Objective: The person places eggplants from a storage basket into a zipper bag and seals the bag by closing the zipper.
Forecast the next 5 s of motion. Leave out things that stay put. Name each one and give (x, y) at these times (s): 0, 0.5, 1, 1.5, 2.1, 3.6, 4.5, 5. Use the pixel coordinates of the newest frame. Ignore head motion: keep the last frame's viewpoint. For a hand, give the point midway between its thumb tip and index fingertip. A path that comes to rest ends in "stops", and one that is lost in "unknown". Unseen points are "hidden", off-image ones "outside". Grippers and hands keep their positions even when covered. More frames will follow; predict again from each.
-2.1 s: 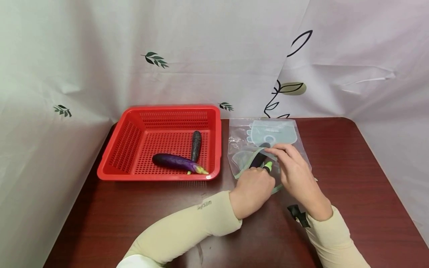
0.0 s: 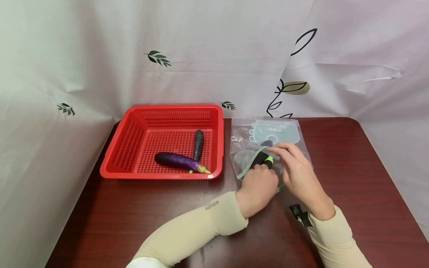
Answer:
left hand: (267, 180) (258, 185) (242, 184) (226, 177) (203, 161) (169, 145) (163, 151) (162, 160)

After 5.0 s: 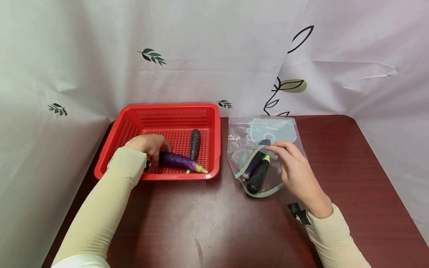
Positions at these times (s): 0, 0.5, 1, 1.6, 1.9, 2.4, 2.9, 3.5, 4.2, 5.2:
long purple eggplant: (178, 162) (178, 160) (177, 156) (178, 153) (177, 154) (184, 155) (191, 158) (203, 165) (213, 176) (227, 181)
left hand: (159, 160) (156, 161) (153, 157) (151, 154) (151, 153) (153, 158) (158, 162) (166, 169) (178, 179) (194, 197)

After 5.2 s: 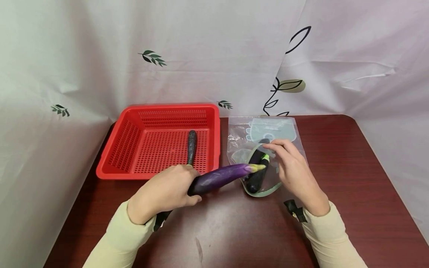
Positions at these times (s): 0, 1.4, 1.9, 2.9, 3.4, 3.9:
long purple eggplant: (222, 177) (248, 175) (255, 173) (267, 171) (269, 169) (272, 166)
left hand: (194, 195) (225, 196) (236, 194) (255, 187) (259, 182) (263, 178)

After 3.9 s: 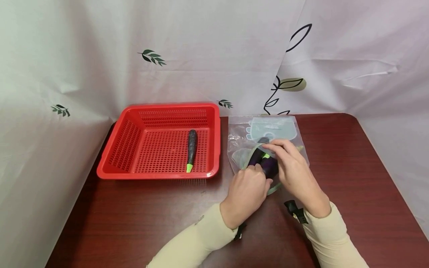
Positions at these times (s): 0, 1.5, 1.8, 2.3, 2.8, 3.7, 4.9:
long purple eggplant: (271, 166) (279, 152) (279, 151) (278, 151) (274, 157) stops
left hand: (263, 178) (269, 168) (270, 169) (269, 170) (268, 169) (268, 180) (245, 163)

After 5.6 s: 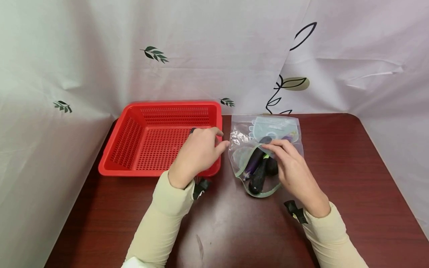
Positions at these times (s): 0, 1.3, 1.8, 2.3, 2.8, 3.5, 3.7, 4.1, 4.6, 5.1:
dark eggplant with green stem: (192, 132) (192, 132) (192, 132) (192, 132) (194, 146) (192, 146) (193, 144) (192, 141) (194, 133) (194, 126)
left hand: (222, 140) (193, 128) (194, 134) (195, 139) (193, 140) (192, 138) (193, 137) (194, 132) (196, 122) (196, 115)

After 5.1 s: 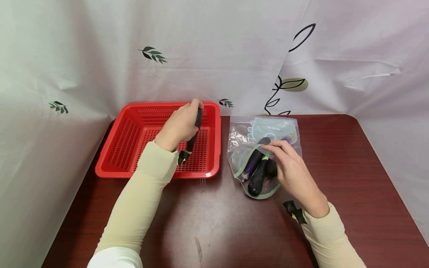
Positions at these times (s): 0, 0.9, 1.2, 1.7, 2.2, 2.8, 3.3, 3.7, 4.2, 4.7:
dark eggplant with green stem: (194, 130) (200, 127) (203, 130) (202, 135) (217, 150) (237, 164) (248, 172) (252, 170) (252, 166) (252, 165)
left hand: (195, 116) (198, 122) (199, 127) (198, 134) (210, 153) (230, 173) (240, 182) (250, 185) (254, 183) (258, 179)

